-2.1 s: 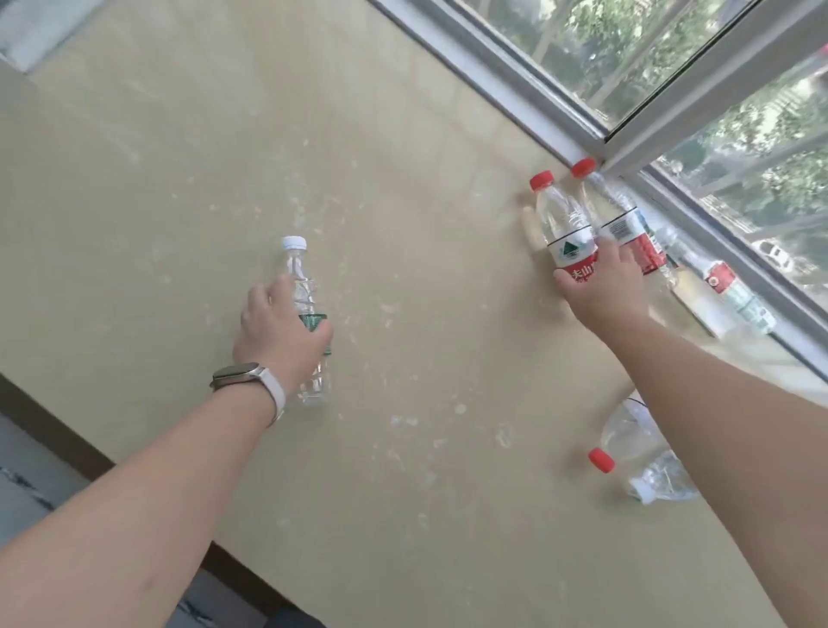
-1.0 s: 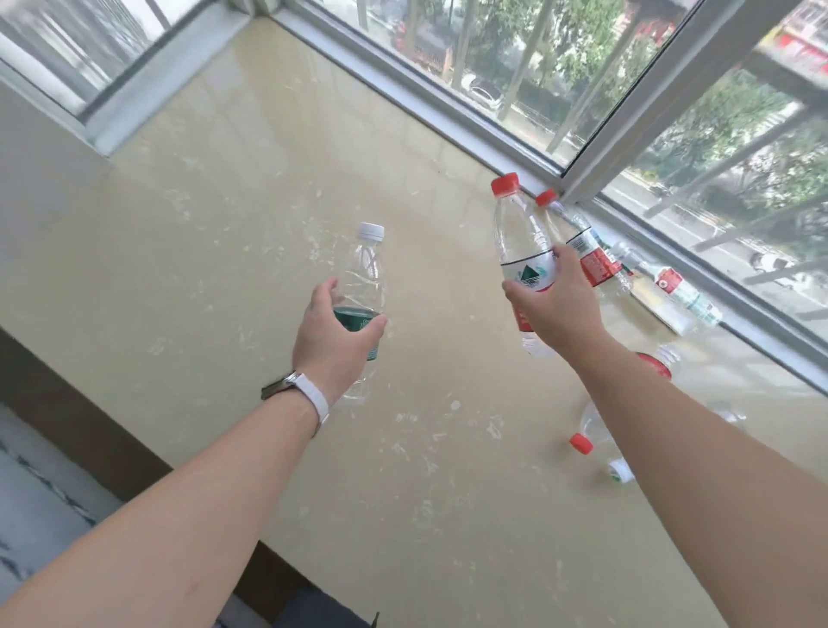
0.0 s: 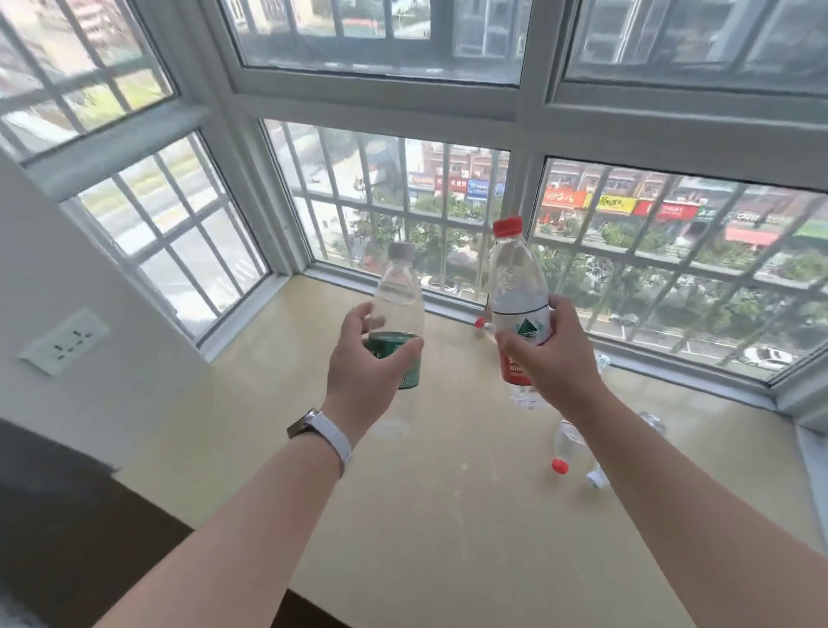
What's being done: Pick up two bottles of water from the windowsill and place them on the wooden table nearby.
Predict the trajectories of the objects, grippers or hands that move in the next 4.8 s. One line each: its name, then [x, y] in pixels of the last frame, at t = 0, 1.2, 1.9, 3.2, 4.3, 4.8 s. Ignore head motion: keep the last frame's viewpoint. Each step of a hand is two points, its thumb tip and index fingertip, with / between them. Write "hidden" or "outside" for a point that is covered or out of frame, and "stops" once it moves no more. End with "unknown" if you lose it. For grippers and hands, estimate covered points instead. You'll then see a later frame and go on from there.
white-capped bottle with green label: [395, 342] [709, 556] hidden hidden hidden hidden
red-capped bottle with red and white label: [520, 315] outside hidden hidden hidden hidden
left hand: [417, 339]/[376, 304] [752, 611]/[726, 483] unknown
right hand: [501, 336]/[526, 301] outside unknown

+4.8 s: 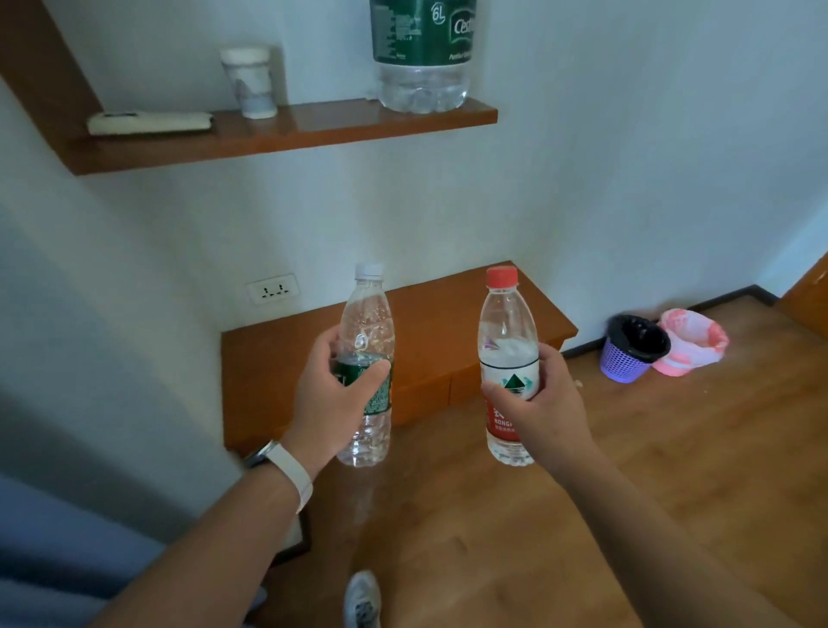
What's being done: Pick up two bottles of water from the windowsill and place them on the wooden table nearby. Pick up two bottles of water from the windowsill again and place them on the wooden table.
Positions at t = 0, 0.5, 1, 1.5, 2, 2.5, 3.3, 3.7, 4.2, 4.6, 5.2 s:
white-capped bottle with green label: [365, 369] [288, 297] [274, 296] [309, 279] [325, 277] [326, 275] [328, 279] stops
red-capped bottle with red and white label: [508, 368] [378, 271] [350, 262] [366, 251] [370, 260] [358, 265] [361, 270] stops
left hand: [385, 362]/[356, 327] [302, 290]/[274, 268] [287, 289]/[269, 273] [320, 280]/[299, 268] [338, 281]/[316, 272] [340, 279]/[317, 271] [346, 288]/[321, 274] [347, 287]/[325, 279] [338, 297]/[308, 289] [323, 298]/[312, 290] [266, 352]/[246, 351]
right hand: [482, 385]/[516, 345] [359, 283]/[388, 258] [336, 274]/[358, 252] [355, 258]/[365, 248] [361, 271]/[371, 257] [351, 278]/[358, 261] [354, 286]/[364, 266] [356, 289]/[365, 272] [374, 285]/[379, 273] [359, 274]/[356, 273] [302, 322]/[284, 311]

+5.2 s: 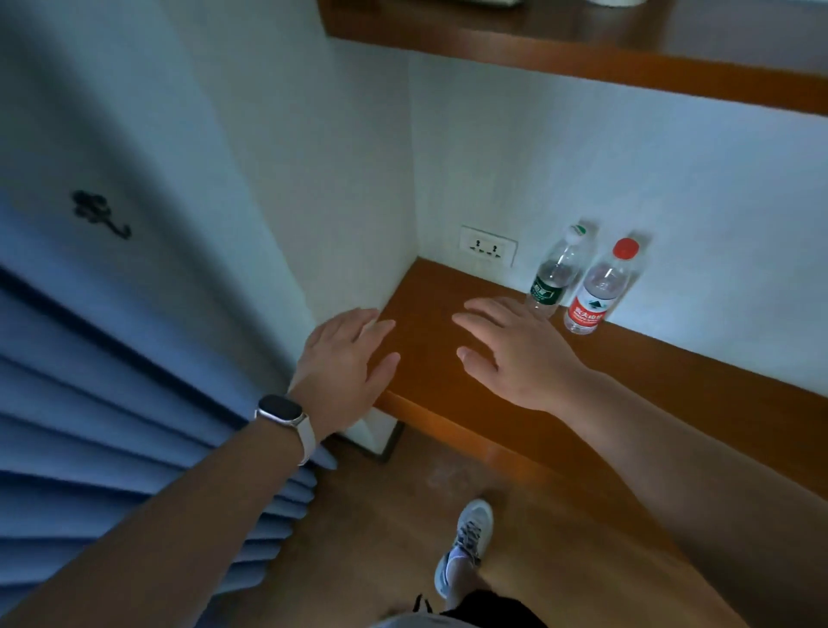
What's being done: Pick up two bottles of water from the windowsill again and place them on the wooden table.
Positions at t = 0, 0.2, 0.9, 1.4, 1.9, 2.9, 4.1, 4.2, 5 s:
left hand: [395, 353]/[386, 327] [295, 420]/[291, 381] outside outside unknown
right hand: [457, 344]/[453, 310] [367, 394]/[367, 351] outside outside unknown

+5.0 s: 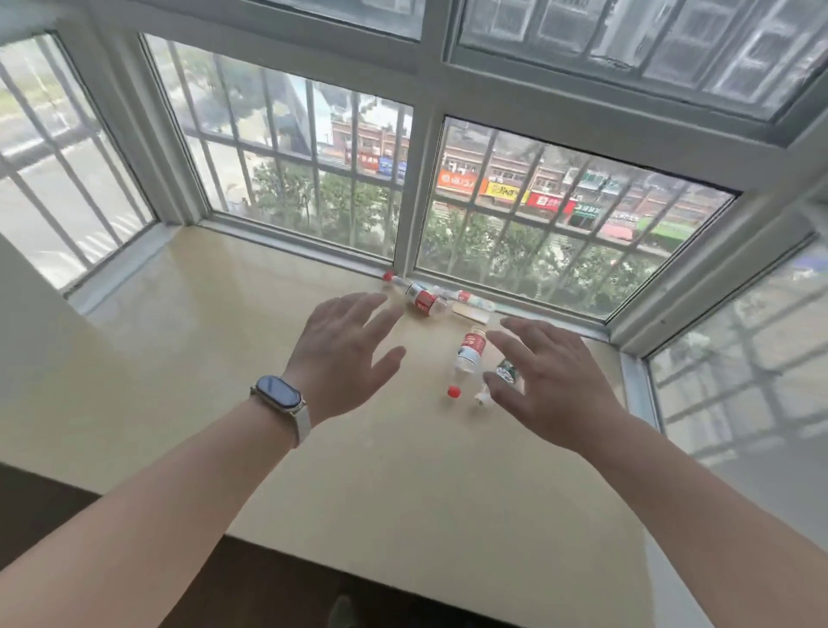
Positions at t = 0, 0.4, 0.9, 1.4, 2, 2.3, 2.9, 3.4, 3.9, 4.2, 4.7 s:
red-capped bottle with red and white label: [468, 359] [468, 359] [468, 359] [468, 359] [470, 362] [457, 363] [455, 361] [488, 333] [518, 335] [535, 323] [532, 296]
white-capped bottle with green label: [501, 377] [501, 377] [501, 377] [501, 377] [507, 373] [515, 389] [525, 382] [559, 346] [614, 345] [646, 347] [648, 359]
left hand: [396, 349]/[390, 315] [459, 322]/[454, 296] [492, 329]/[486, 316] [467, 354]/[474, 345] [458, 354]/[474, 358] [447, 365]/[463, 359] [451, 372]/[459, 352] [499, 349]/[486, 338] [535, 351]/[518, 338] [554, 346]/[536, 330] [537, 325]/[532, 299]
right hand: [491, 376]/[495, 342] [533, 348]/[536, 325] [538, 345]/[537, 335] [520, 380]/[516, 363] [514, 376]/[498, 366] [519, 400]/[511, 383] [531, 390]/[532, 380] [550, 360]/[563, 344] [594, 356]/[615, 342] [624, 355]/[641, 340] [611, 362]/[639, 356]

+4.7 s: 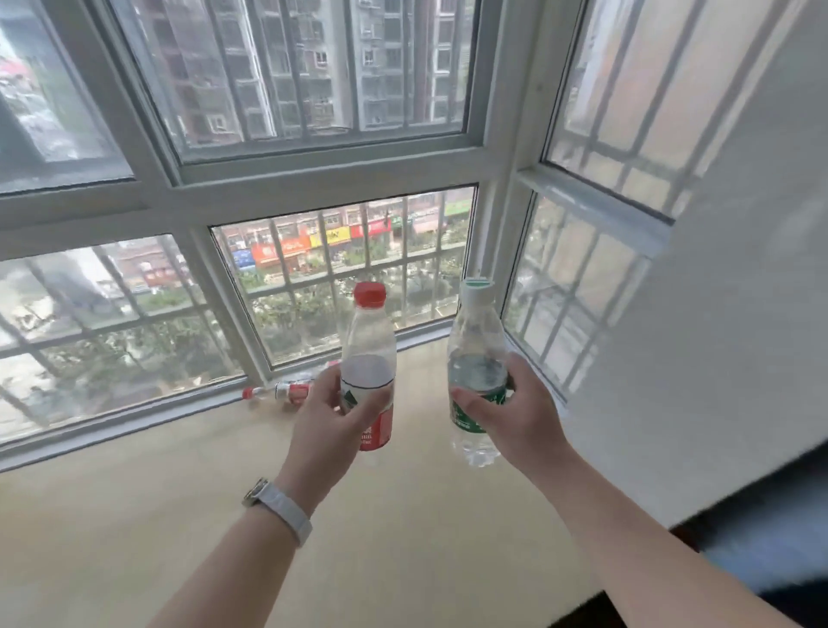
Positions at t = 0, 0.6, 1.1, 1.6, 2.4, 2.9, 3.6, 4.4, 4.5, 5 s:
red-capped bottle with red and white label: [369, 369] [578, 432] outside outside outside outside hidden hidden hidden hidden
white-capped bottle with green label: [477, 373] [731, 528] outside outside outside outside hidden hidden hidden hidden
left hand: [386, 393]/[369, 372] [588, 470]/[575, 431] outside outside outside outside unknown
right hand: [455, 394]/[473, 371] [683, 521]/[721, 498] outside outside outside outside unknown

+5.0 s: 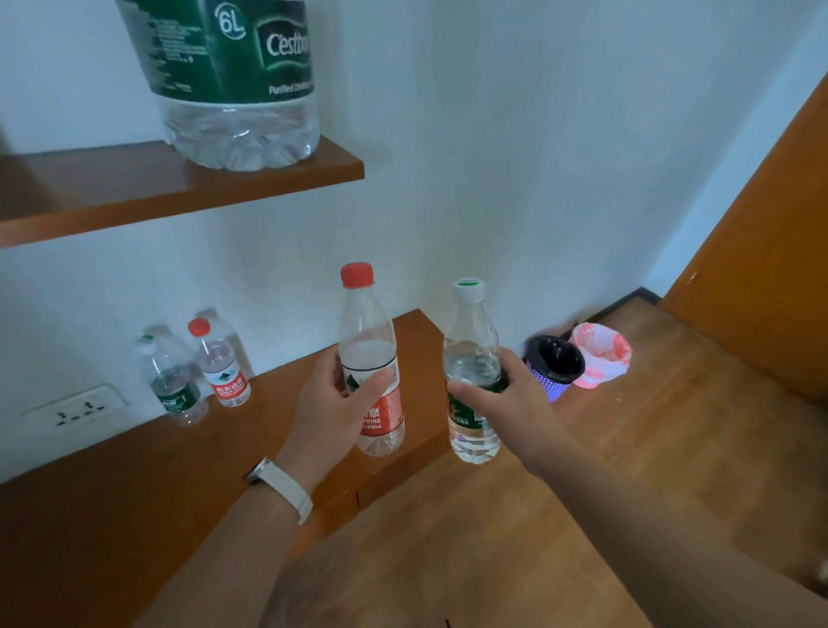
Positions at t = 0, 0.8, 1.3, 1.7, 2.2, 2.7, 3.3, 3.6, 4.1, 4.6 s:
red-capped bottle with red and white label: [370, 363] [292, 329] [267, 328] [272, 326] [262, 336] stops
white-capped bottle with green label: [472, 373] [360, 315] [319, 312] [310, 315] [304, 326] [300, 327] stops
left hand: [390, 369]/[370, 342] [311, 325]/[288, 319] [284, 322]/[260, 322] [287, 321]/[266, 319] [282, 341]/[262, 339] [281, 341]/[263, 341] [282, 341]/[256, 332] [279, 341]/[261, 325] [256, 339]/[249, 329] [255, 340]/[234, 328]
right hand: [450, 385]/[468, 360] [345, 320]/[355, 305] [305, 316]/[313, 303] [296, 320]/[308, 305] [294, 336]/[305, 323] [290, 340]/[298, 322] [304, 318]/[311, 298] [307, 320]/[304, 305] [296, 330]/[297, 314] [288, 313]/[273, 296]

